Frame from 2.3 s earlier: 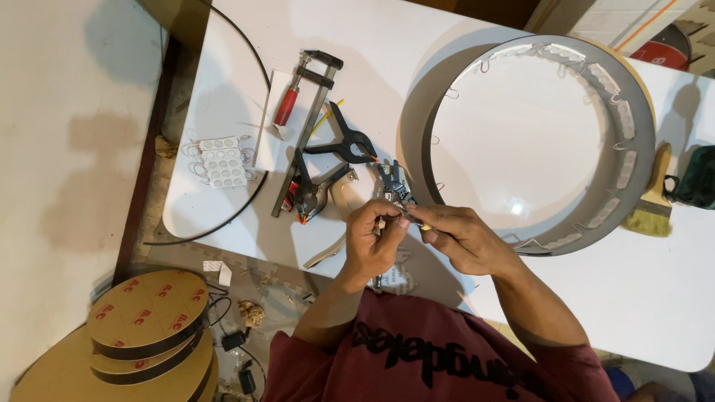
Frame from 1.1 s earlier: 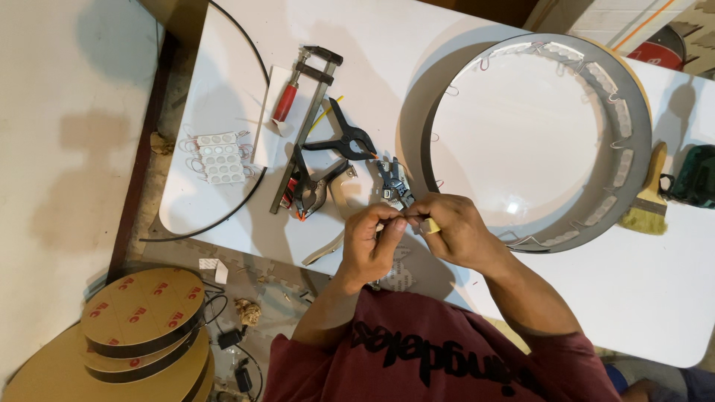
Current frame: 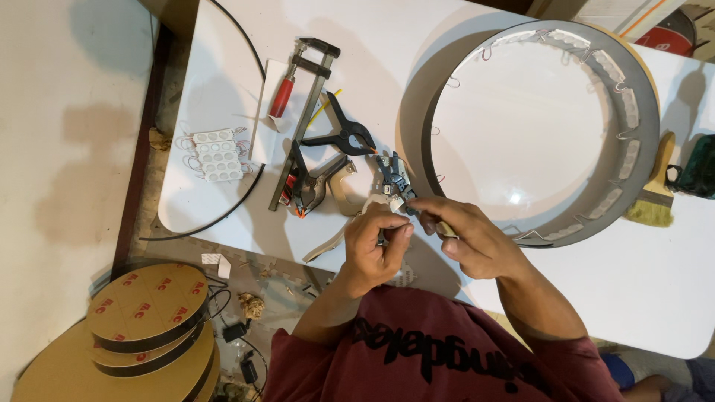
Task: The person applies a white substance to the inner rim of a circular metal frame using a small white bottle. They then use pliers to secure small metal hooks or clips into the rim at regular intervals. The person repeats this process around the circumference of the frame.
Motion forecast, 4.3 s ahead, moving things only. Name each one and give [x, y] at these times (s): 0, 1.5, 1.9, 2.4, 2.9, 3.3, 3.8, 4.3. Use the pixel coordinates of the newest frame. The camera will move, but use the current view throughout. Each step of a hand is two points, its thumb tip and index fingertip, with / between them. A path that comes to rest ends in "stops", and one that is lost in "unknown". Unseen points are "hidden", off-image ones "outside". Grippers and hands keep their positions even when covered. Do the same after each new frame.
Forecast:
small white glue bottle: [382, 236] [376, 223] [389, 222] [444, 214] [495, 207] [495, 213] [487, 198] [477, 205]
yellow utility knife: [441, 229] [366, 168] [357, 178] stops
circular gray metal frame: [538, 134] [538, 134] [538, 134] [538, 134] [538, 134] [542, 142] stops
left hand: [409, 223]/[408, 223] [362, 189]/[367, 197] [384, 188]/[390, 201] [442, 191]/[445, 203] [476, 168]/[484, 173] [451, 197]/[436, 189] [445, 167]/[428, 143] [436, 172]/[419, 148]
right hand: [450, 239]/[409, 203] [372, 172]/[376, 147] [392, 192]/[387, 189] [514, 174]/[506, 194] [495, 221]/[493, 204] [495, 229]/[497, 212] [483, 210]/[487, 197] [473, 214]/[478, 203]

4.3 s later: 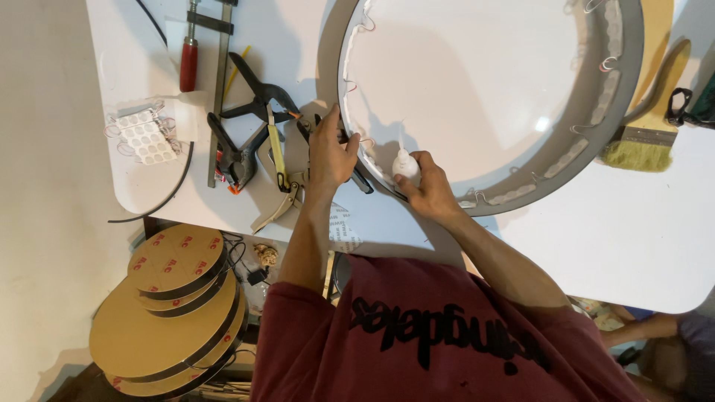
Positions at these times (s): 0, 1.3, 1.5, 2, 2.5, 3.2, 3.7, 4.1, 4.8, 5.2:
small white glue bottle: [404, 165] [420, 163] [413, 168] [404, 173] [406, 176] [423, 177] [392, 121] [381, 118] stops
left hand: [354, 133]/[333, 105] [356, 150]/[364, 135] [355, 148]/[363, 135] [354, 152]/[361, 135] [355, 154]/[361, 138] stops
right hand: [398, 177]/[408, 162] [426, 172]/[417, 155] [422, 175]/[412, 157] [409, 175]/[404, 168] [415, 184]/[410, 174] [433, 189]/[428, 171] [386, 130]/[386, 110] [374, 175]/[381, 146] [372, 179]/[361, 157] [373, 179]/[361, 157]

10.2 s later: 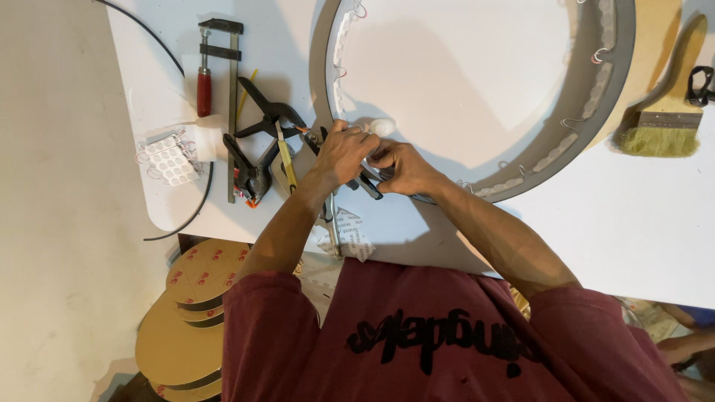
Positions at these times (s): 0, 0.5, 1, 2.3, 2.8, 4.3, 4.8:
circular gray metal frame: [479, 73] [479, 73] [479, 73] [469, 78] [471, 75] [455, 64] [455, 64]
left hand: [360, 161]/[370, 147] [360, 161]/[370, 146] [363, 159]/[370, 145] [403, 219]/[340, 153] [400, 197]/[356, 137] [384, 191]/[365, 153] [361, 168]/[349, 155]
right hand: [375, 186]/[362, 166] [377, 185]/[365, 169] [377, 186]/[368, 167] [384, 226]/[378, 208] [423, 210]/[422, 188] [370, 163]/[370, 159] [377, 156]/[372, 152]

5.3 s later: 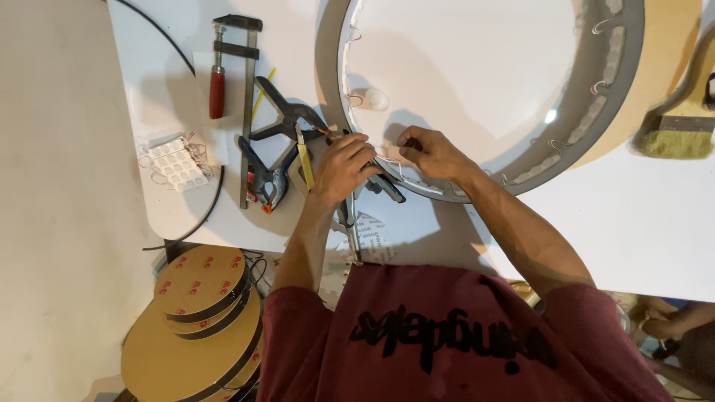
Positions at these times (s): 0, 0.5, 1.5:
right hand: [405, 154]/[402, 149] [385, 188]/[387, 171] [388, 188]/[386, 175]

